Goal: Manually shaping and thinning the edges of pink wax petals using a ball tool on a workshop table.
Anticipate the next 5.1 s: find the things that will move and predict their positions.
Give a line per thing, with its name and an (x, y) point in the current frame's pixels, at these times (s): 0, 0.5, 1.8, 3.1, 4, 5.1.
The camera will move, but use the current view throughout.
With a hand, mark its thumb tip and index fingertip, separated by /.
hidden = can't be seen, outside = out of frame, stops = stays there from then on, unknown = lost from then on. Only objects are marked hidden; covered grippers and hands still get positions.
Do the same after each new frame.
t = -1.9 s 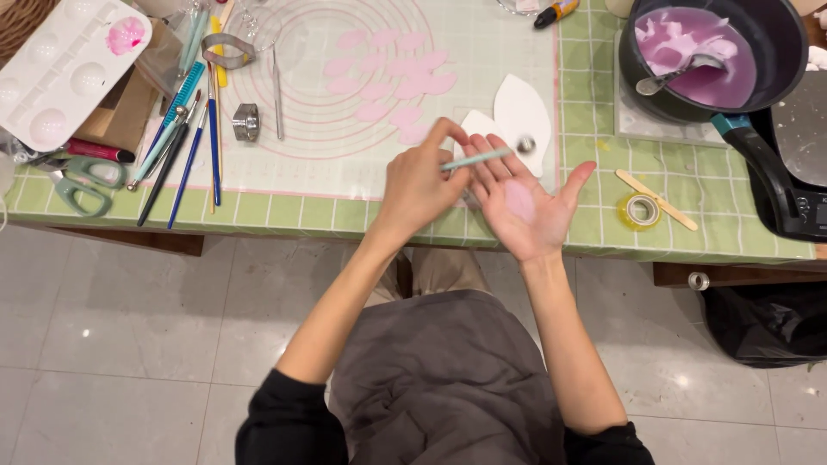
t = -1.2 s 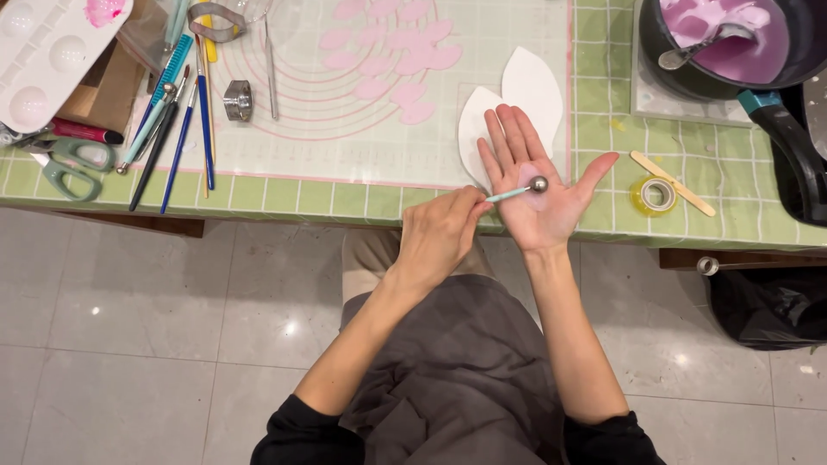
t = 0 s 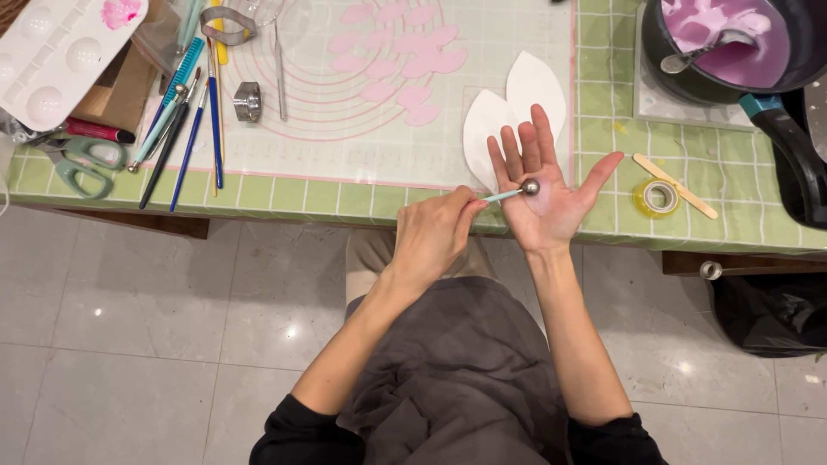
teal ball tool with steel ends: (495, 198) (495, 197) (507, 203) (508, 175) (495, 190) (506, 194)
left hand: (484, 202)/(471, 207) (486, 208)/(473, 218) (498, 209)/(488, 207) (489, 185)/(493, 192) (478, 196)/(477, 205) (490, 199)/(474, 208)

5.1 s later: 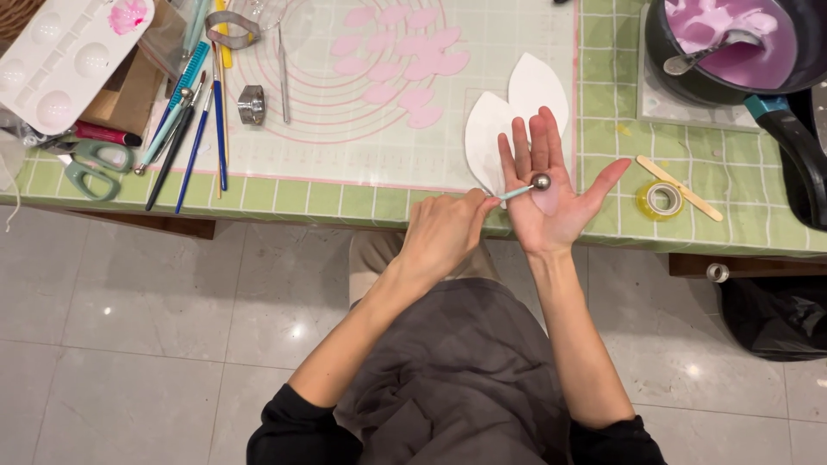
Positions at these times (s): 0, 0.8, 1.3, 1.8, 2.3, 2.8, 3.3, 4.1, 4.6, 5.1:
teal ball tool with steel ends: (507, 196) (436, 143) (432, 157) stops
pink wax petal: (547, 198) (546, 197) (509, 211) (481, 214) (477, 231) (473, 228) (469, 220) (470, 207) (467, 125) outside
left hand: (490, 201)/(475, 210) (435, 164)/(428, 144) (506, 197)/(498, 188) (466, 211)/(465, 184) (466, 228)/(473, 207) (461, 223)/(471, 200) (452, 207)/(459, 194) (457, 195)/(466, 181) (459, 124)/(459, 94) outside
right hand: (639, 160)/(544, 110) (637, 160)/(556, 99) (582, 159)/(494, 112) (491, 211)/(469, 207) (487, 220)/(462, 223) (482, 220)/(461, 221) (488, 222)/(467, 209) (489, 207)/(470, 196) (490, 130)/(478, 103) (526, 63)/(519, 48)

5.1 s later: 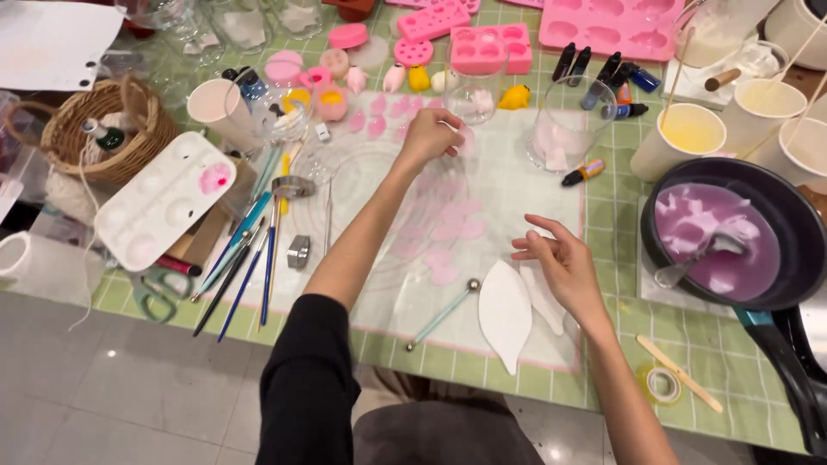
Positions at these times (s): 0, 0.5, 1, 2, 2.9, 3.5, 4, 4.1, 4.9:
pink wax petal: (463, 139) (480, 142) stops
left hand: (460, 140)/(459, 128) (459, 112)/(469, 99) (481, 62)/(481, 57) (459, 128)/(460, 126) (451, 133)/(464, 109) (449, 129)/(449, 125) (450, 138)/(452, 126) (455, 128)/(458, 115) (415, 247)/(409, 240)
right hand: (532, 236)/(526, 219) (536, 231)/(528, 215) (550, 237)/(540, 233) (554, 236)/(544, 229) (553, 234)/(542, 230) (554, 232)/(542, 228) (554, 230)/(542, 226) (554, 229)/(542, 224) (562, 216)/(555, 212)

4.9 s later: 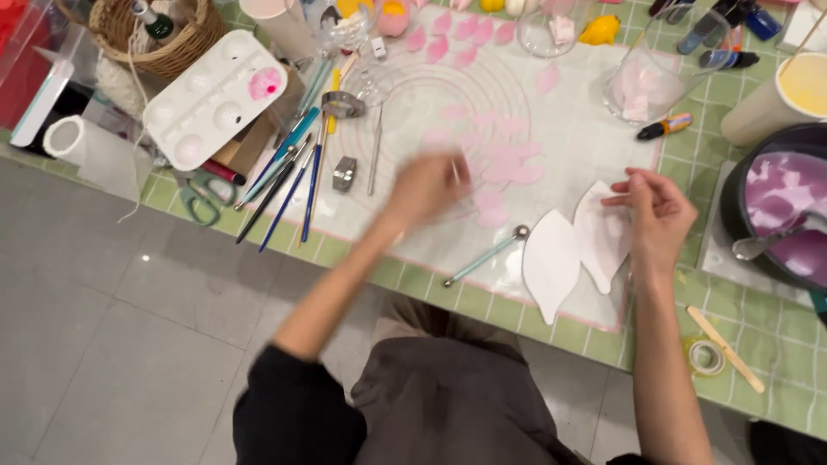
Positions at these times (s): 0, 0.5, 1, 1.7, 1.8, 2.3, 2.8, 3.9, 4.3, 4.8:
thin metal craft knife: (376, 149) (384, 145) (383, 150) (401, 182) (402, 166) (407, 130) (398, 142) (394, 153) (389, 150) (360, 155)
left hand: (465, 189)/(460, 180) (378, 194)/(369, 193) (365, 181)/(361, 182) (390, 213)/(386, 201) (391, 195)/(388, 185) (392, 144)/(394, 138) (383, 156)/(387, 147) (382, 158)/(387, 153) (380, 155)/(383, 146) (394, 127)/(405, 114)
right hand: (637, 176)/(628, 171) (543, 264)/(540, 253) (559, 302)/(552, 290) (556, 303)/(547, 291) (556, 303)/(547, 292) (571, 302)/(561, 291) (573, 302)/(562, 290) (575, 302)/(563, 291) (573, 301)/(560, 290) (567, 302)/(556, 290)

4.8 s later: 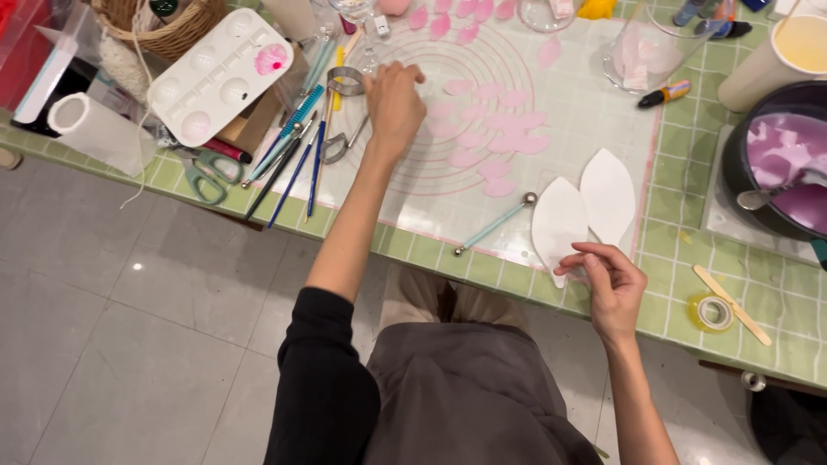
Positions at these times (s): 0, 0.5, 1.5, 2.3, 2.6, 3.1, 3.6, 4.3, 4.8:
pink wax petal: (457, 88) (462, 83) hidden (582, 196) (571, 203) (568, 209) (566, 215) (566, 219) (568, 227)
white leaf-shaped veiner mold half: (607, 195) (607, 195) (607, 195) (612, 191) (688, 176) (660, 246) (660, 251) (672, 261) (672, 261)
left hand: (407, 94)/(419, 80) (452, 91)/(455, 75) (562, 230)/(564, 228) (574, 189)/(574, 188) (563, 200)/(561, 199) (578, 254)/(574, 250) (556, 213)/(555, 210) (558, 214)/(556, 214) (571, 235)/(569, 233)
right hand: (587, 256)/(576, 246) (589, 256)/(576, 246) (668, 246)/(656, 236) (617, 208)/(646, 186) (686, 203)/(721, 177) (666, 263)/(683, 239) (669, 278)/(678, 248) (584, 277)/(567, 262) (581, 280)/(592, 278)

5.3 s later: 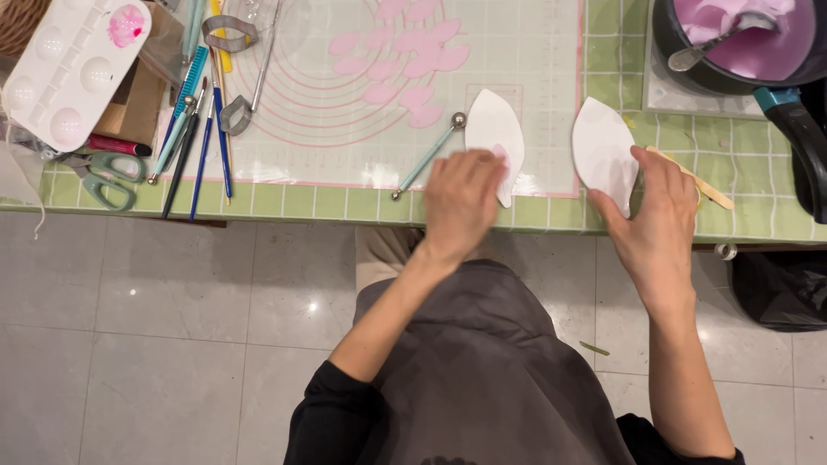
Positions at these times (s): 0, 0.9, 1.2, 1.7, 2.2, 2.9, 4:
pink wax petal: (499, 156) (499, 179) (499, 179) (499, 179) hidden hidden hidden
white leaf-shaped veiner mold half: (605, 152) (611, 131) (570, 126) (504, 132) (498, 141) (498, 146) (489, 137)
white leaf-shaped veiner mold half: (495, 138) (495, 138) (495, 138) (495, 138) (495, 138) (495, 138) (479, 145)
left hand: (499, 174)/(500, 162) (519, 137)/(525, 136) (534, 99)/(534, 108) (479, 110)/(488, 106) (474, 118)/(472, 110) (455, 134)/(448, 101) (483, 190)/(484, 182)
right hand: (597, 192)/(631, 151) (672, 144)/(638, 131) (621, 153)/(603, 144) (534, 150)/(542, 122) (526, 158)/(531, 133) (526, 163)/(532, 137) (509, 206)/(510, 180)

